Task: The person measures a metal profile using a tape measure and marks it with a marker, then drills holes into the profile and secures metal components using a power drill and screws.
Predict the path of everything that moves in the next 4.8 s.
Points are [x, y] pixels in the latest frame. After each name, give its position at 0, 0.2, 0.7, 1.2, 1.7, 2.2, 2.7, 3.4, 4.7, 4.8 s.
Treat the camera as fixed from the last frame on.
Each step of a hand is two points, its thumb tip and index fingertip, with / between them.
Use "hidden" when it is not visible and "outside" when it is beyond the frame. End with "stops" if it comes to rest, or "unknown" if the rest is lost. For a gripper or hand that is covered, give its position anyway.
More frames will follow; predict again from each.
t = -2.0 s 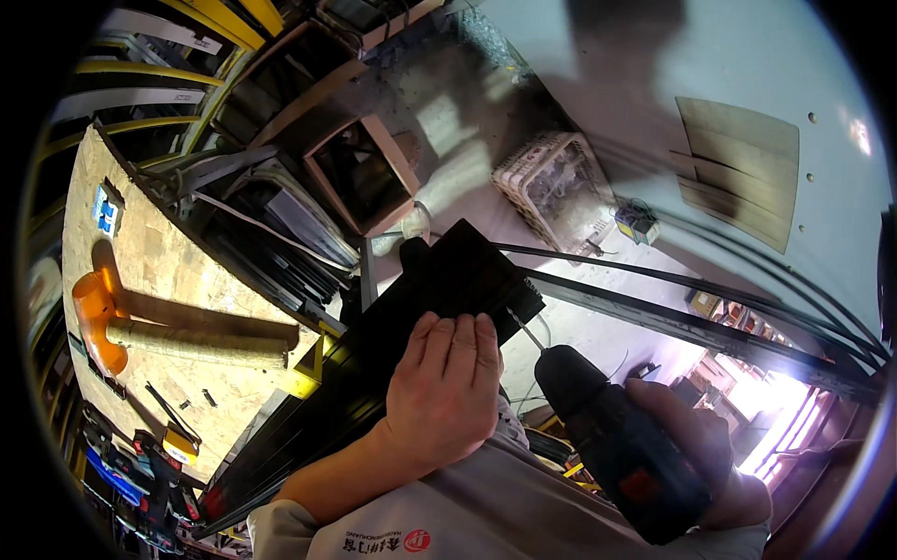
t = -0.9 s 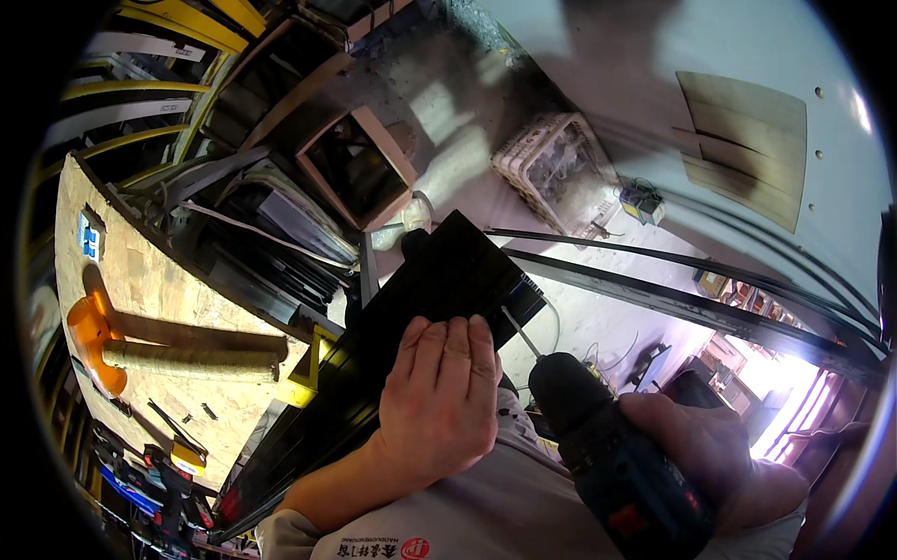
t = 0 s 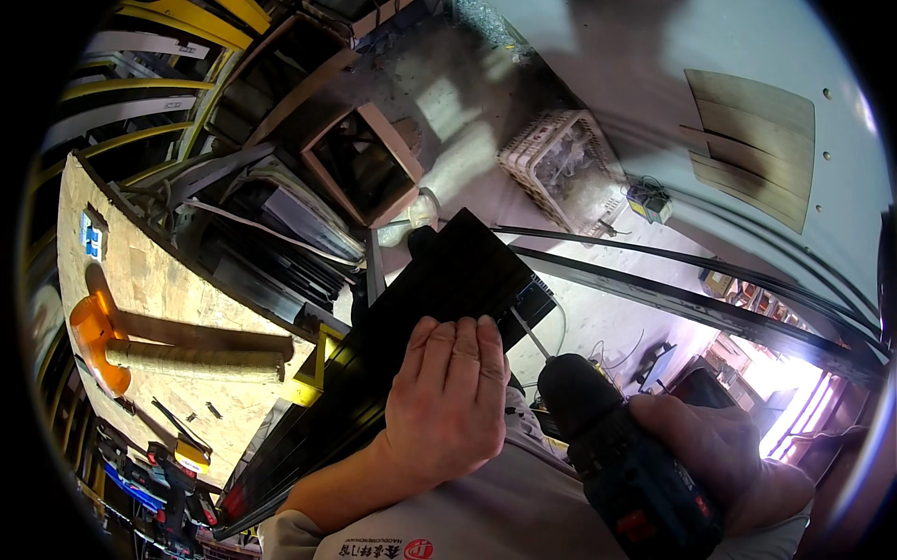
blue cordless drill with twist bit: [628, 462] [627, 463] [629, 459] [627, 462] [620, 464] [742, 447] hidden [120, 433] [154, 516] [154, 516]
right hand: [620, 489]/[633, 405] [619, 487]/[634, 408] [621, 484]/[632, 407] [618, 499]/[630, 407] [613, 491]/[626, 402] [720, 435]/[754, 394] outside [137, 419]/[137, 375] [207, 505]/[175, 495] [206, 506]/[175, 495]

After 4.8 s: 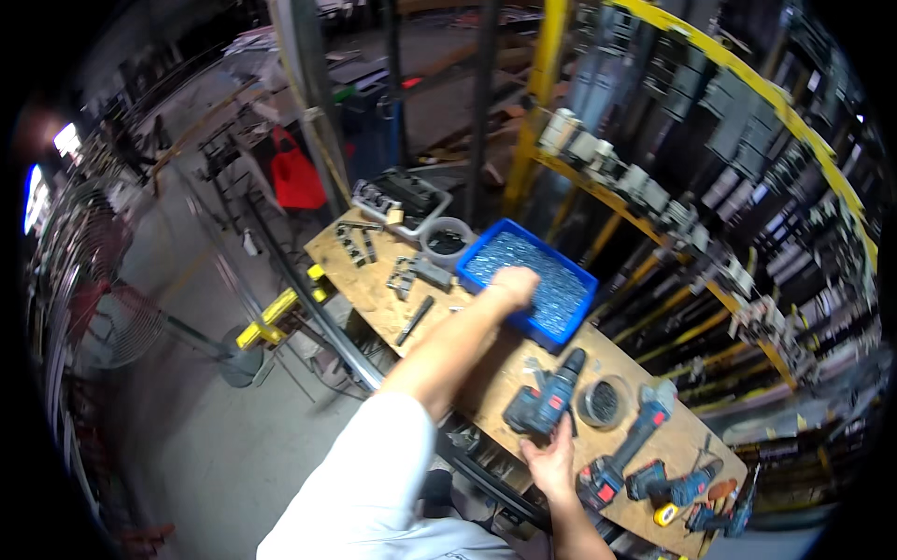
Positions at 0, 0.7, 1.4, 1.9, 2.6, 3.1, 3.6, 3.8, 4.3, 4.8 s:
blue cordless driver with yellow bit: [548, 400] [594, 398] [603, 422] [578, 532] outside hidden hidden hidden hidden hidden
left hand: [518, 296]/[519, 292] [529, 296]/[531, 297] [550, 293]/[546, 292] [537, 469]/[540, 478] outside outside outside outside outside outside
right hand: [521, 441]/[557, 407] [557, 417]/[565, 406] [568, 478]/[586, 456] [570, 530]/[589, 504] outside unknown

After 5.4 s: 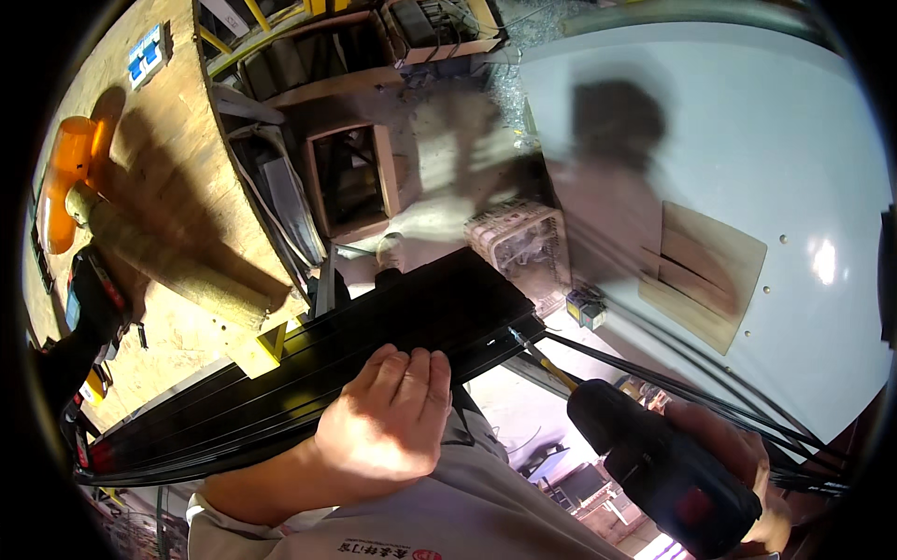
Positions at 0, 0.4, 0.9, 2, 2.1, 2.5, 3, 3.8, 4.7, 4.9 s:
blue cordless driver with yellow bit: [662, 469] [657, 475] [654, 464] [642, 476] [615, 485] [617, 491] [641, 485] [662, 555] hidden hidden
left hand: [431, 406]/[436, 362] [435, 409]/[438, 366] [433, 411]/[438, 366] [195, 467]/[160, 444] [202, 469]/[169, 448] [202, 472]/[168, 449] [205, 465]/[172, 438] [222, 403]/[193, 388] [189, 437]/[167, 426] [190, 436]/[170, 422]
right hand: [652, 484]/[675, 404] [644, 490]/[668, 405] [648, 496]/[665, 403] [636, 506]/[650, 417] [631, 512]/[637, 418] [633, 508]/[629, 436] [645, 496]/[636, 418] [646, 557]/[654, 542] unknown

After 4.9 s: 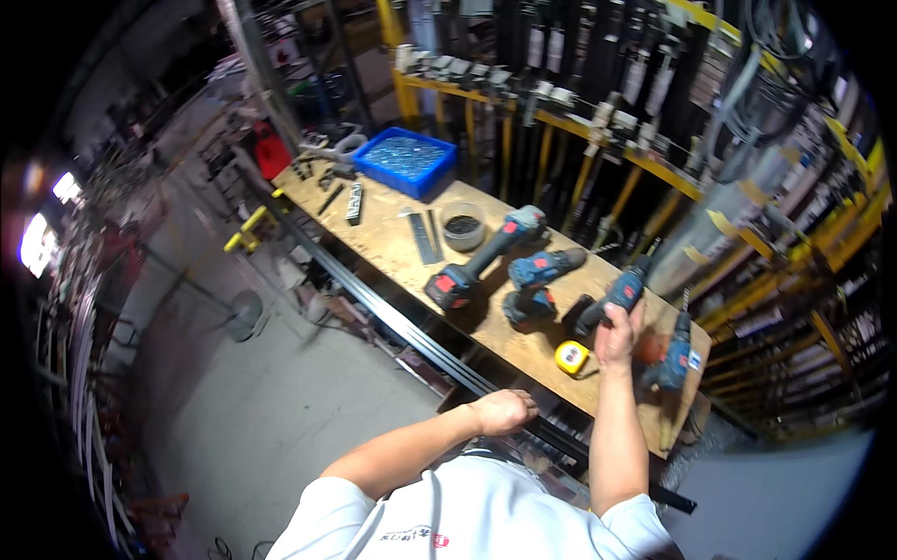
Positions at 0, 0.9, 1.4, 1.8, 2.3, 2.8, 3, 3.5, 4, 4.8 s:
blue cordless driver with yellow bit: [617, 298] [633, 301] [601, 370] [525, 387] [496, 412] [469, 406] [460, 402] [440, 417] [450, 521] outside
small silver screw: hidden hidden hidden hidden hidden hidden hidden hidden [457, 398] [471, 451]
left hand: [519, 430]/[529, 415] [417, 182]/[414, 188] [410, 174]/[410, 171] [410, 170]/[410, 164] [411, 166]/[410, 162] [415, 161]/[413, 157] [418, 155]/[413, 155] [412, 143]/[412, 146] [450, 398]/[459, 391] [459, 446]/[473, 446]
right hand: [610, 308]/[624, 281] [605, 311]/[625, 303] [563, 357]/[593, 350] [486, 391]/[538, 383] [457, 421]/[514, 411] [438, 412]/[490, 407] [433, 407]/[485, 401] [414, 434]/[475, 415] [428, 519]/[480, 504] outside/[496, 543]

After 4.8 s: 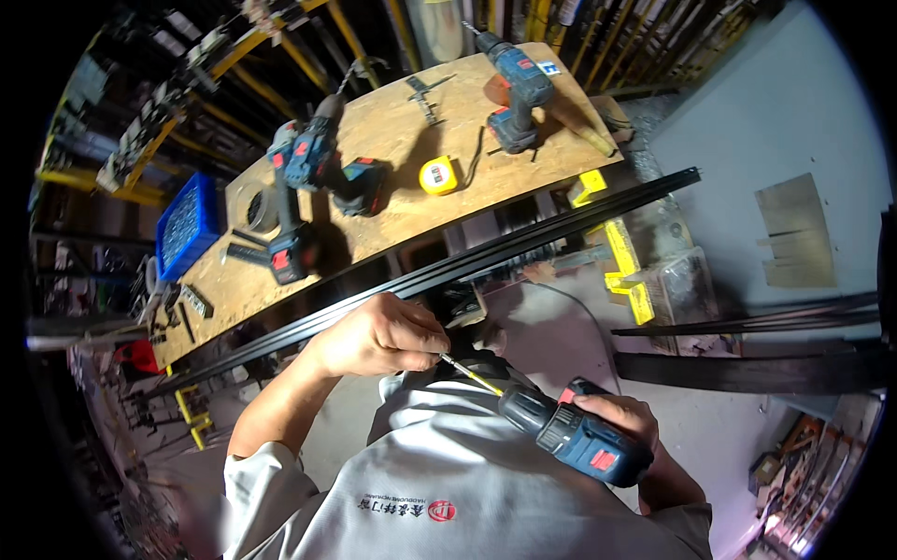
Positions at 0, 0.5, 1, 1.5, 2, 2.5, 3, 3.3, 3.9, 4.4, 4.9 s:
blue cordless driver with yellow bit: [579, 437] [576, 396] [631, 335] [632, 323] [620, 329] [611, 316] [589, 305] [569, 302] [542, 279] [504, 275] [497, 275]
small silver screw: [447, 358] [499, 315] [544, 275] [535, 272] [528, 273] [529, 273] [517, 276] [508, 286] [501, 278] [492, 273] [489, 275]
left hand: [433, 368]/[443, 353] [473, 285]/[483, 288] [476, 288]/[472, 259] [472, 288]/[469, 262] [472, 287]/[468, 262] [468, 294]/[464, 265] [466, 290]/[463, 264] [468, 292]/[464, 264] [470, 294]/[467, 267] [470, 295]/[467, 271] [469, 299]/[468, 275]
right hand: [574, 455]/[576, 399] [572, 414]/[577, 360] [607, 361]/[631, 305] [615, 359]/[629, 286] [610, 364]/[619, 290] [602, 349]/[611, 280] [581, 340]/[585, 268] [565, 335]/[568, 267] [543, 318]/[538, 244] [507, 306]/[509, 241] [503, 296]/[506, 246]

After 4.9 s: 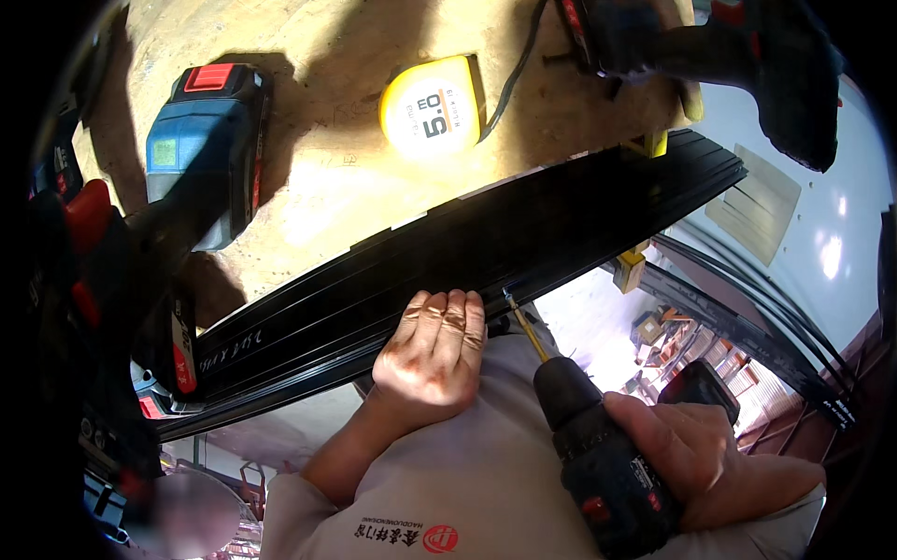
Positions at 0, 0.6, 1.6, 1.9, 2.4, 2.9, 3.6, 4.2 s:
blue cordless driver with yellow bit: [605, 459] [602, 459] [624, 447] [620, 456] [518, 433] [360, 550] [369, 535] [346, 539]
small silver screw: [507, 295] [505, 296] [516, 276] hidden hidden hidden hidden hidden
small silver screw: hidden hidden hidden hidden hidden hidden [205, 470] [232, 475]
left hand: [472, 326]/[474, 297] [470, 328]/[472, 300] [483, 309]/[483, 285] [400, 326]/[388, 305] unknown
right hand: [607, 484]/[619, 398] [593, 488]/[614, 399] [632, 473]/[645, 401] [608, 477]/[622, 424] [502, 458]/[511, 416] [355, 559]/[360, 535] [377, 535]/[357, 529] [356, 546]/[333, 529]

